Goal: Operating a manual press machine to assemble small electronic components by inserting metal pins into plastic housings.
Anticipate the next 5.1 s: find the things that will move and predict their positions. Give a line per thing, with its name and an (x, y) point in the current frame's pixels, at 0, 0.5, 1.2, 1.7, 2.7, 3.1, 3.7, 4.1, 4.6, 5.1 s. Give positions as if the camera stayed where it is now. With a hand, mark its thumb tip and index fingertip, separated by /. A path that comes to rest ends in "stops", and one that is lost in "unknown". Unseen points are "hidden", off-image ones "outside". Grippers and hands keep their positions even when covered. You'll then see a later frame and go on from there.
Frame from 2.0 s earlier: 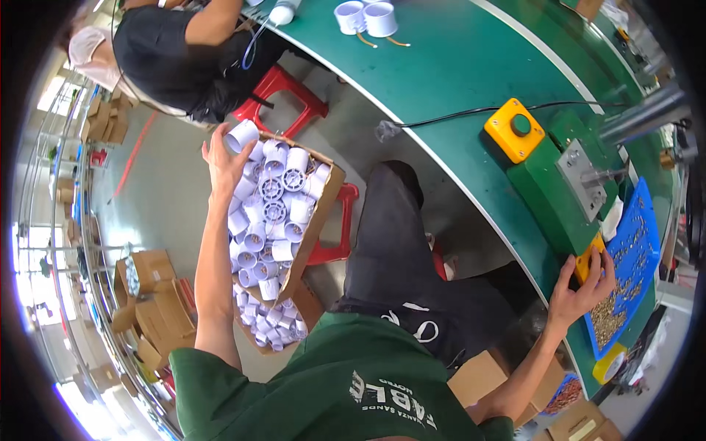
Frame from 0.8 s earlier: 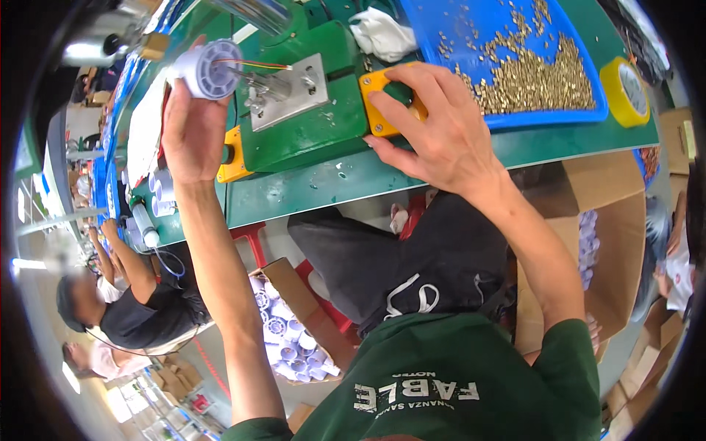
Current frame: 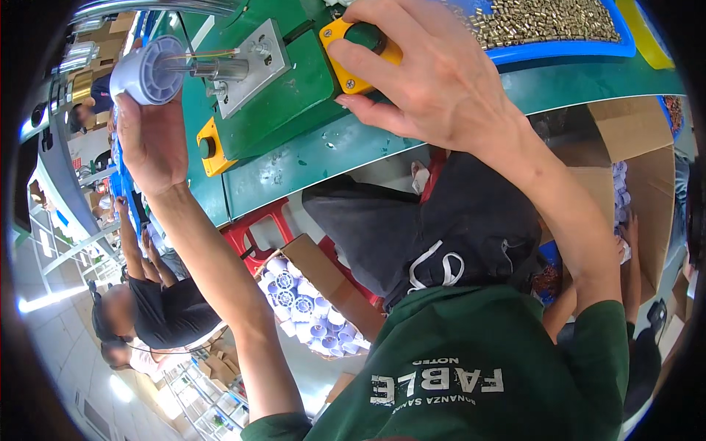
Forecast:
white plastic housing with wires: (149, 72) (153, 72) (177, 74) stops
left hand: (112, 100)/(131, 53) (149, 90)/(127, 49) (223, 156)/(205, 149) (229, 153)/(197, 148) (238, 148)/(206, 142) (247, 143)/(209, 140) (248, 144)/(208, 144) (241, 148)/(224, 148) (239, 150)/(216, 147) (229, 145)/(184, 150)
right hand: (359, 101)/(350, 52) (365, 93)/(342, 52) (365, 104)/(375, 49) (465, 6)/outside (173, 32)/(172, 19) (201, 32)/(175, 19) (196, 21)/(188, 2) (405, 62)/(387, 45) (389, 72)/(382, 56) outside

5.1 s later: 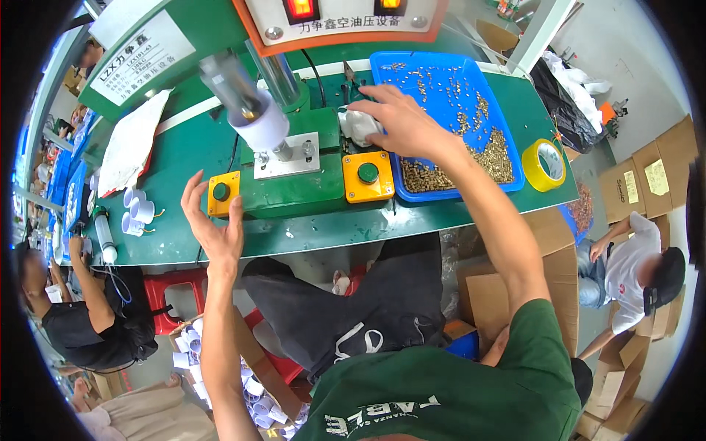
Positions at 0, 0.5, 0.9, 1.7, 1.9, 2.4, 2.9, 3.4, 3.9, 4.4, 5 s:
white plastic housing with wires: (261, 123) (248, 122) (265, 111) (144, 206) (150, 219) (142, 234) (142, 234) (142, 234) hidden hidden hidden
white plastic housing with wires: hidden hidden hidden hidden hidden hidden (183, 354) (147, 271) (241, 122) (245, 112) (264, 125)
crumpled white cloth: (360, 126) (355, 110) (367, 95) (380, 90) (375, 91) (375, 78) (392, 85) (366, 101) (366, 108) stops
left hand: (233, 196)/(203, 179) (269, 144)/(221, 118) (264, 107)/(246, 98) (158, 202)/(141, 192) (166, 219)/(149, 207) (159, 333)/(152, 334) (187, 348)/(172, 351) (134, 274)/(138, 256) (203, 110)/(228, 104) (196, 96)/(221, 92) (256, 139)/(240, 104)
right hand: (372, 130)/(357, 108) (370, 110)/(356, 99) (374, 95)/(376, 94) (383, 84)/(380, 80) (370, 81)/(378, 86) (367, 68)/(368, 57) (379, 77)/(380, 67) (380, 105)/(386, 87) (375, 168)/(384, 150) (367, 170)/(376, 159) (363, 181)/(369, 174)

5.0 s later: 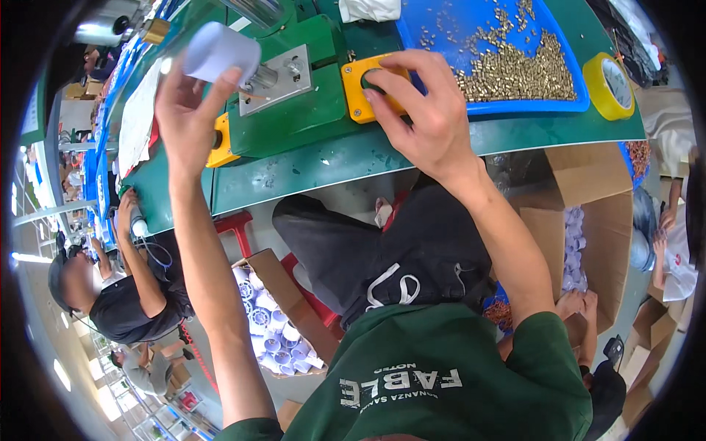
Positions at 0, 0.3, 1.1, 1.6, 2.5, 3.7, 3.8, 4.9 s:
white plastic housing with wires: (222, 55) (228, 62) (228, 62) (228, 62) (228, 62) (228, 62) (228, 62) (152, 143)
left hand: (232, 73)/(210, 44) (232, 132)/(214, 120) (223, 150)/(205, 135) (255, 141)/(224, 131) (254, 143)/(220, 133) (252, 139)/(226, 137) (247, 138)/(219, 134) (177, 122)/(157, 134)
right hand: (376, 95)/(381, 84) (379, 98)/(382, 85) (463, 70)/(464, 55) (482, 54)/(481, 51) (256, 33)/outside (407, 104)/(402, 84) (407, 105)/(402, 83) (405, 101)/(401, 76)

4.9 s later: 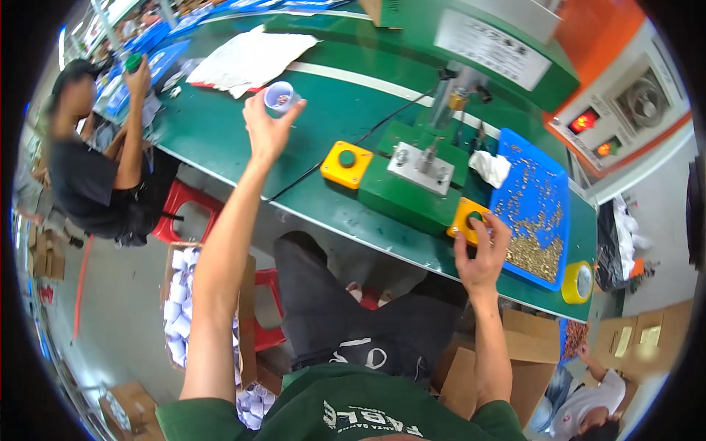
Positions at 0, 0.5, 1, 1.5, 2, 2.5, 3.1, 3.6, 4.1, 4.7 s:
white plastic housing with wires: (280, 99) (236, 125) stops
white plastic housing with wires: hidden hidden (178, 294) (215, 228) (416, 138) (465, 146) (465, 139) (454, 121) (466, 140) (478, 158)
left hand: (301, 106)/(273, 93) (186, 210)/(173, 203) (187, 295)/(174, 283) (222, 248)/(195, 204) (376, 126)/(382, 93) (399, 102)/(399, 76) (398, 81)/(398, 66) (394, 67)/(389, 57) (398, 72)/(388, 69) (405, 78)/(397, 70)
right hand: (462, 235)/(474, 221) (476, 227)/(485, 211) (476, 226)/(484, 210) (470, 231)/(480, 215) (452, 233)/(468, 218) (446, 229)/(466, 219) stops

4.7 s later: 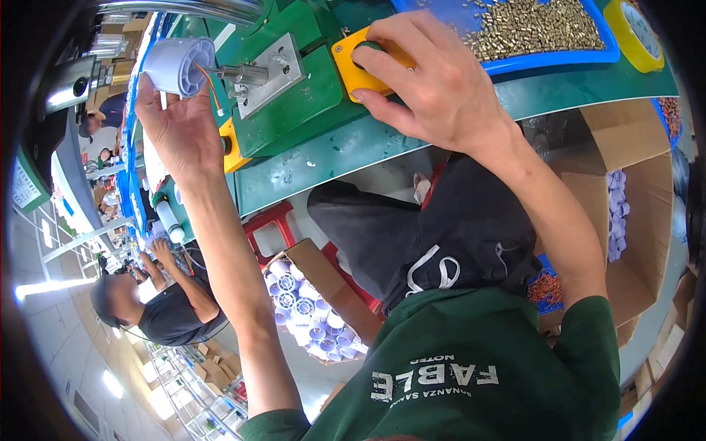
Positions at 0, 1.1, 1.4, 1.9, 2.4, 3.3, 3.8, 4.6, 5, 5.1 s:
white plastic housing with wires: (180, 66) (204, 75) stops
left hand: (142, 81)/(158, 63) (197, 89)/(176, 87) (238, 140)/(215, 132) (229, 150)/(212, 149) (244, 139)/(210, 137) (235, 158)/(212, 148) (252, 149)/(221, 140) (276, 146)/(232, 136) (280, 140)/(232, 129) (282, 139)/(234, 129)
right hand: (367, 92)/(364, 61) (334, 104)/(347, 73) (342, 98)/(358, 71) (355, 95)/(375, 77) (458, 18)/(464, 2) (479, 23)/(469, 20) outside (253, 46)/(262, 39) (238, 49)/(252, 40) (245, 52)/(262, 37)

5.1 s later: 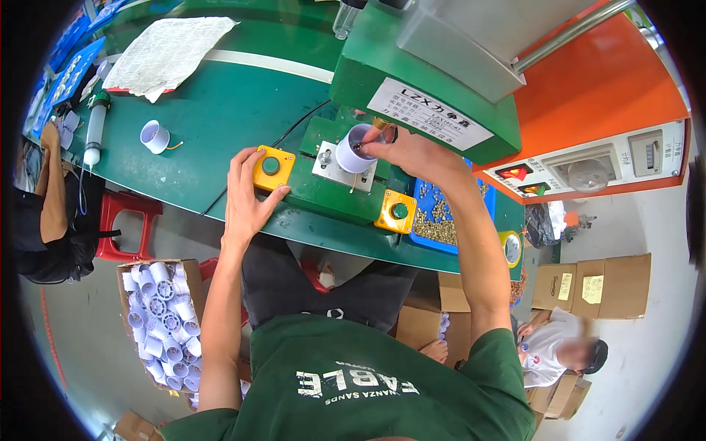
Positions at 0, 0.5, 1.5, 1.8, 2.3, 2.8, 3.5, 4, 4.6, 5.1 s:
white plastic housing with wires: (357, 149) (357, 149) (357, 149) (357, 149) (346, 142) (165, 161) (145, 165) stops
white plastic housing with wires: hidden hidden hidden hidden hidden hidden hidden hidden (132, 318) (146, 248)
left hand: (284, 189)/(263, 150) (265, 183)/(260, 164) (259, 160)/(244, 132) (289, 172)/(265, 117) (337, 153)/(321, 126) (178, 162)/(149, 159) (161, 289)/(136, 281) (160, 309)/(134, 285) (131, 318)/(116, 316) (133, 267)/(144, 234)
right hand: (361, 149)/(367, 147) (390, 231)/(397, 222) (357, 220)/(385, 204) (363, 226)/(390, 209) (369, 225)/(393, 209) (383, 225)/(405, 210) (400, 216)/(416, 201) (392, 218)/(409, 203) (392, 218)/(407, 202) (383, 225)/(400, 209)

